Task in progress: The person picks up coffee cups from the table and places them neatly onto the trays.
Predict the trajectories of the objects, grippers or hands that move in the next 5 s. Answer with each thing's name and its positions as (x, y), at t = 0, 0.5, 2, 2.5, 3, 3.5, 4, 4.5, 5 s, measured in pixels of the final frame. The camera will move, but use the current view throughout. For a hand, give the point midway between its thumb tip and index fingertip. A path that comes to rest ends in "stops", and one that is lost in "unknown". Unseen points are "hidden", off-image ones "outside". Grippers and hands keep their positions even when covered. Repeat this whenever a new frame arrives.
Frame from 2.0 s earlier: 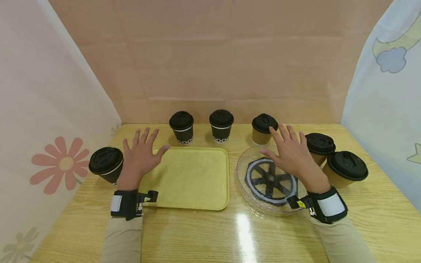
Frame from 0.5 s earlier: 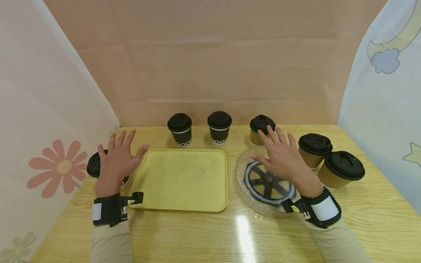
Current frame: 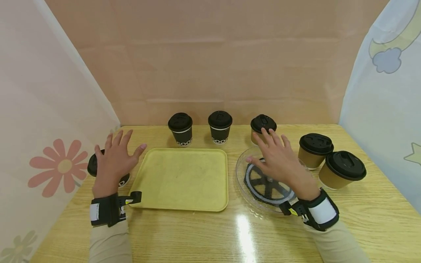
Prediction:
left hand: (138, 137) (132, 138) (126, 142) (126, 146) (124, 151) (123, 153) stops

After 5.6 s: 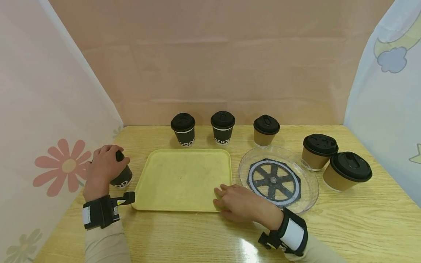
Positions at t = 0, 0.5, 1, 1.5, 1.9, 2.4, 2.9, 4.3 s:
black paper coffee cup with black lid: (113, 169) (113, 169) (113, 168) (114, 166) (116, 162) (122, 157) (133, 156) (154, 152)
left hand: (125, 155) (124, 155) (124, 154) (123, 152) (126, 149) (130, 145) (143, 144) (165, 140)

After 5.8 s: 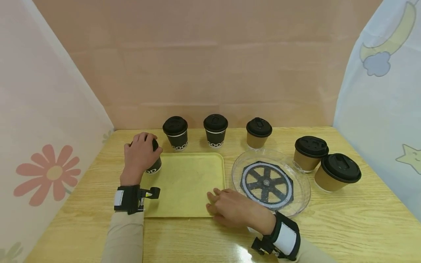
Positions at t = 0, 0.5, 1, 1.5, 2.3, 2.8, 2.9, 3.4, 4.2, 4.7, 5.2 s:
left hand: (158, 143) (158, 142) (160, 142) (164, 137) (174, 133) (184, 127) (186, 126) (191, 123) stops

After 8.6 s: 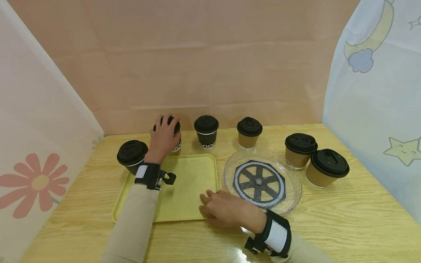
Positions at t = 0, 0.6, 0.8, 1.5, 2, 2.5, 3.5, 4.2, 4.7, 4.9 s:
black paper coffee cup with black lid: (168, 135) (167, 138) (166, 142) (163, 151) (165, 159) (166, 168) (166, 179) (166, 182) stops
left hand: (181, 124) (180, 127) (180, 131) (178, 142) (181, 151) (182, 162) (183, 176) stops

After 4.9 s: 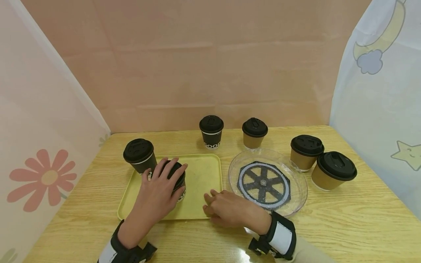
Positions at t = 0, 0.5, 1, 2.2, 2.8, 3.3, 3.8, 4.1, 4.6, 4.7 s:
left hand: (188, 179) (182, 178) (162, 183) (159, 200) (161, 206) stops
right hand: (210, 219) (210, 219) (210, 219) (210, 219) (210, 219) (210, 219) (210, 215) (207, 179) (204, 138) unknown

